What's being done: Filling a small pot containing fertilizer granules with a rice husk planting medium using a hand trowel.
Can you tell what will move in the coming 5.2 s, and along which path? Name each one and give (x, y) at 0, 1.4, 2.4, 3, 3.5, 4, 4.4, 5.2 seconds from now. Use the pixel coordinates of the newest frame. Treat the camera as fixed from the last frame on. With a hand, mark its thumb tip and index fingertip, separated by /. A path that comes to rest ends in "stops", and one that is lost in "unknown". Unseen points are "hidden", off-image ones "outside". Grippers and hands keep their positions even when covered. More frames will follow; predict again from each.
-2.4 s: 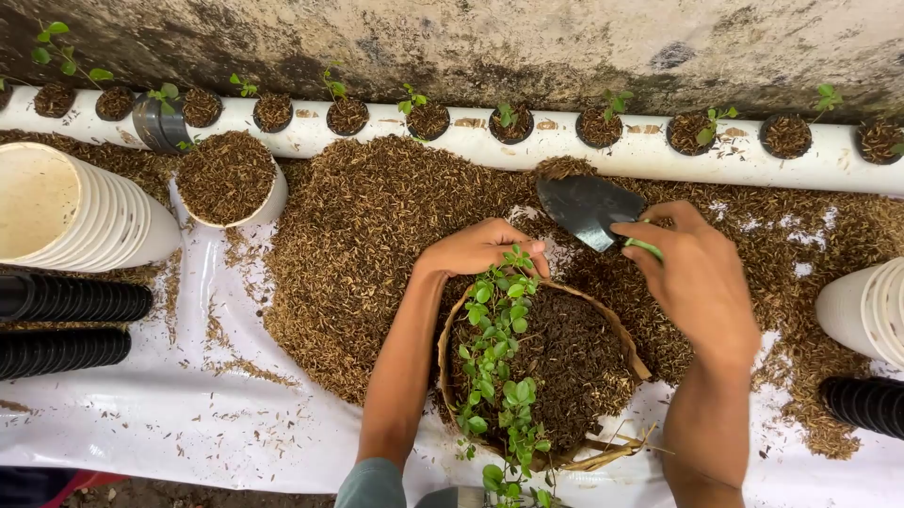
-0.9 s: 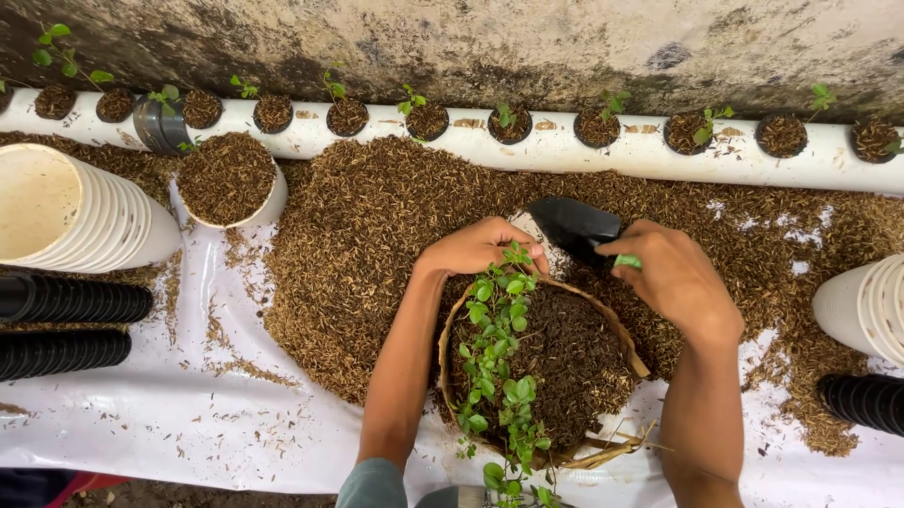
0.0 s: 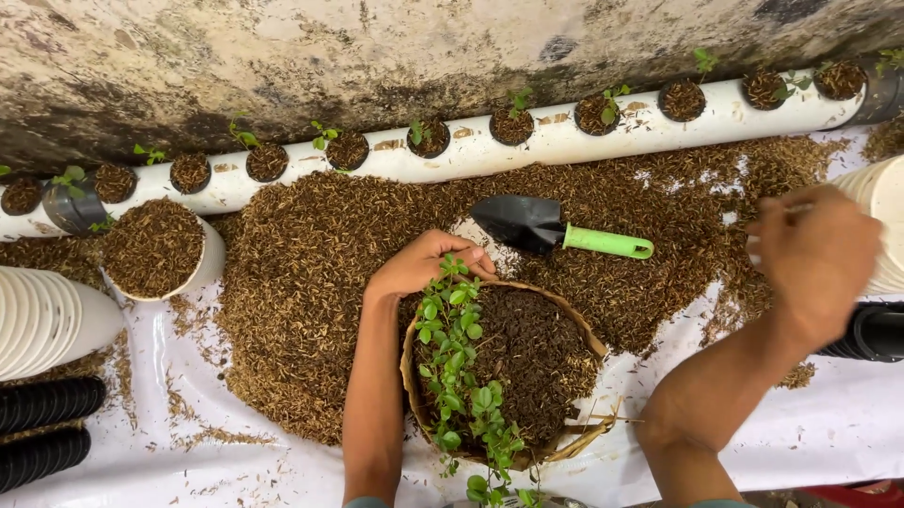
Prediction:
black hand trowel with green handle: (555, 233) (555, 233) (555, 233) (555, 233) (555, 233) (555, 233) (555, 233) (594, 219)
small white plastic pot with fertilizer granules: (890, 223) (884, 241) (884, 219) (776, 121) (593, 149) (469, 224) stops
left hand: (481, 259)/(493, 272) (485, 265)/(495, 276) (485, 264)/(497, 276) (486, 263)/(494, 275) (478, 240)/(487, 228) (430, 198)/(444, 155) (431, 212)/(454, 170) (435, 215)/(460, 175)
right hand: (767, 197)/(776, 202) (869, 240)/(868, 242) (893, 235)/(873, 225) (705, 183)/(708, 163) (578, 218)/(573, 199) (506, 269)/(479, 262) (522, 262)/(492, 240) (615, 239)/(622, 214)

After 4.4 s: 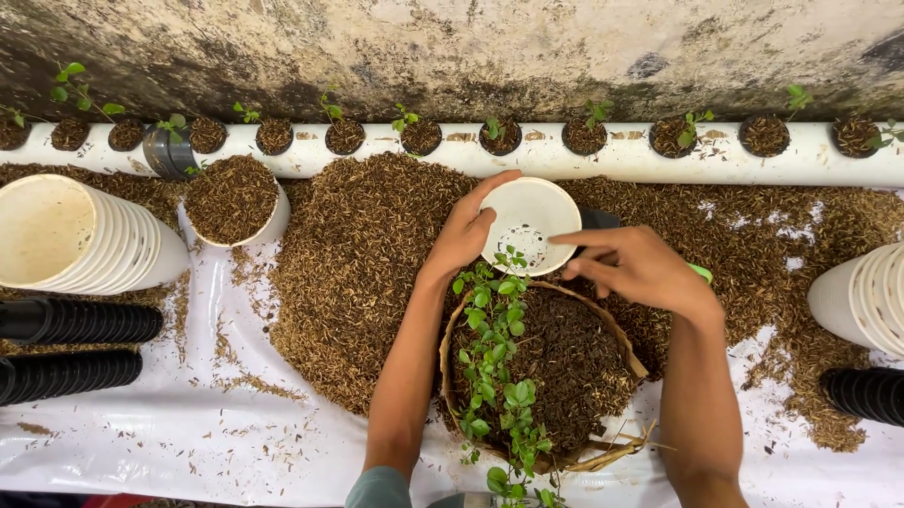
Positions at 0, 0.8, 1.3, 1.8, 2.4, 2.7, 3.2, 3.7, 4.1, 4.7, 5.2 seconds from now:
black hand trowel with green handle: (616, 230) (659, 233) (709, 219) (730, 217) (758, 238) (755, 238) (737, 240) (720, 227) (733, 219) (720, 216) (747, 207)
small white plastic pot with fertilizer granules: (528, 226) (532, 229) (537, 226) (536, 228) (538, 229) (541, 228) stops
left hand: (489, 209)/(518, 170) (491, 212)/(522, 175) (499, 209)/(528, 171) (514, 205)/(508, 162) (504, 252)/(513, 181) (521, 279)/(521, 179) (527, 274)/(522, 177) (527, 275)/(521, 177) (528, 272)/(524, 172) (531, 278)/(521, 174) (532, 280)/(522, 175)
right hand: (577, 268)/(548, 242) (674, 257)/(685, 233) (721, 246)/(754, 219) (746, 241)/(776, 219) (782, 248)/(796, 243) (774, 252)/(783, 248) (776, 255)/(754, 227) (726, 244)/(750, 220) (753, 223)/(750, 206) (717, 226)/(735, 216) (759, 216)/(786, 213)

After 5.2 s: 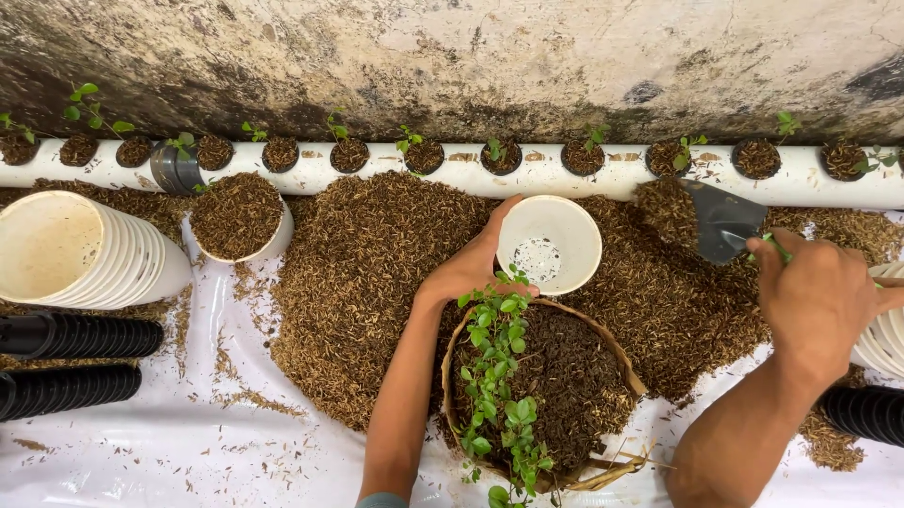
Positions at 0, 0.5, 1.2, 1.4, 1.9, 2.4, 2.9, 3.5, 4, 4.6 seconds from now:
black hand trowel with green handle: (743, 230) (656, 216) (721, 243) (718, 243) (711, 238) (666, 189) (612, 226) (592, 226) (594, 235) (570, 236)
right hand: (754, 239)/(780, 235) (662, 223)/(679, 203) (732, 246)/(736, 235) (726, 246)/(728, 239) (722, 239)/(733, 232) (679, 206)/(691, 203) (595, 227)/(609, 233) (587, 226)/(598, 235) (596, 235)/(601, 236) (576, 240)/(575, 240)

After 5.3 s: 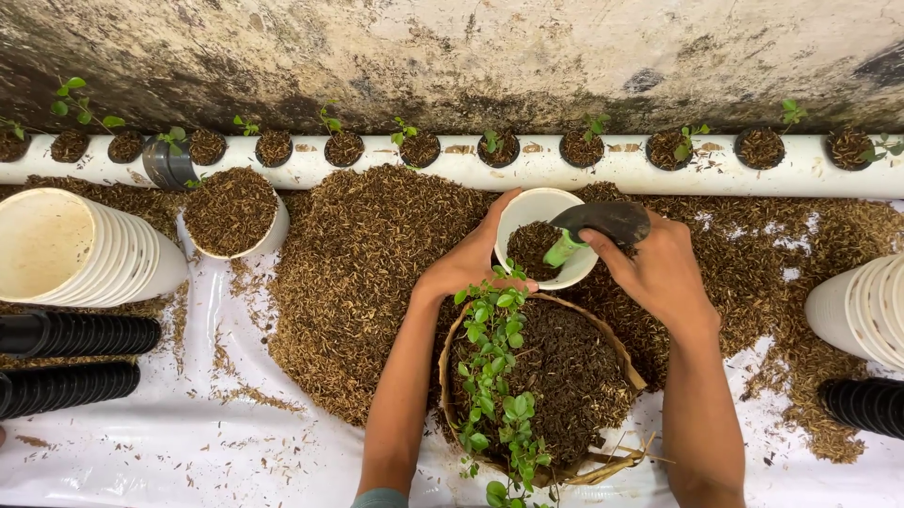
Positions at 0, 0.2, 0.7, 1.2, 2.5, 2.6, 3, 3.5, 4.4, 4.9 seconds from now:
black hand trowel with green handle: (586, 230) (589, 225) (589, 227) (587, 224) (560, 239) (555, 244) (564, 243) (558, 241) (575, 243) (590, 231)
right hand: (594, 235)/(592, 227) (596, 228)/(596, 221) (600, 236)/(603, 231) (592, 226)/(601, 225) (569, 241)/(560, 236) (561, 250)/(551, 243) (572, 248)/(570, 244) (574, 247)/(563, 238) (579, 250)/(582, 250) (596, 235)/(599, 236)

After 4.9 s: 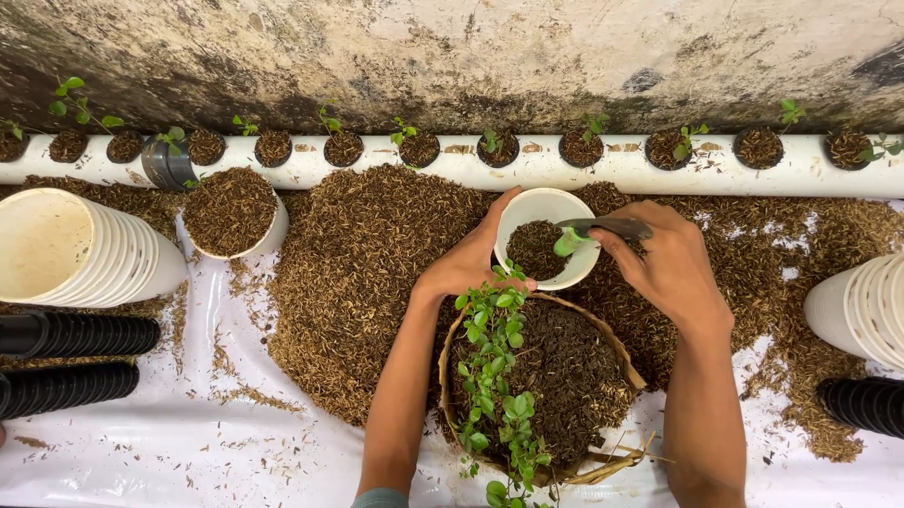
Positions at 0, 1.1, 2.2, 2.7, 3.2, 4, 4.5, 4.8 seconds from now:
black hand trowel with green handle: (589, 231) (570, 241) (579, 230) (566, 241) (709, 204) (721, 245) (725, 238) (731, 236)
left hand: (544, 293)/(527, 186) (524, 286)/(513, 184) stops
right hand: (595, 235)/(598, 236) (583, 247)/(573, 237) (588, 235)/(582, 230) (572, 250)/(568, 244) (709, 218)/(715, 221) (722, 285)/(724, 268) (736, 261)/(747, 225) (742, 253)/(769, 234)

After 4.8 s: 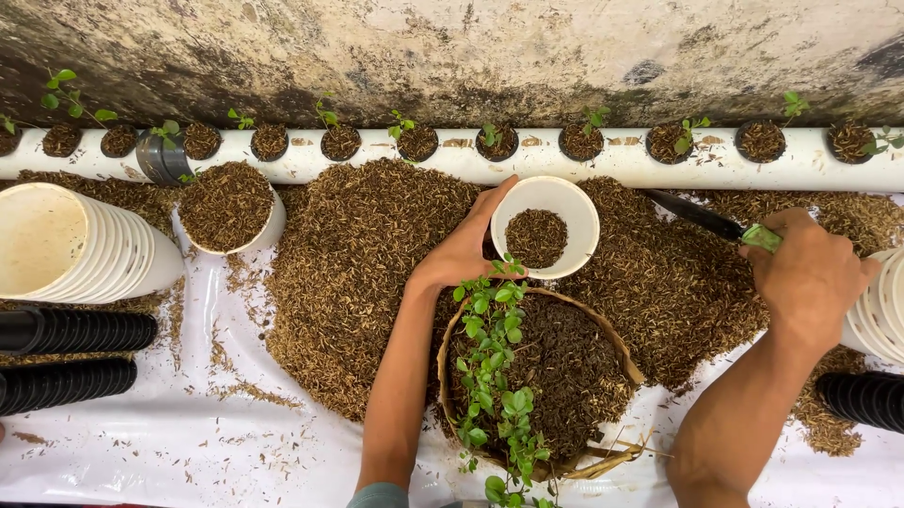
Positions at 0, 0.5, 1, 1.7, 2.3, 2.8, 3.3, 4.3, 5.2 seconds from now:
black hand trowel with green handle: (732, 230) (725, 235) (723, 231) (715, 231) (733, 228) (660, 205) (729, 224) (710, 226) (692, 216)
right hand: (742, 247)/(770, 228) (739, 240)/(745, 227) (718, 232)/(753, 228) (706, 235)/(737, 228) (736, 230)/(762, 222) (660, 207)/(678, 186) (737, 229)/(764, 213) (715, 227)/(724, 219) (693, 226)/(714, 205)

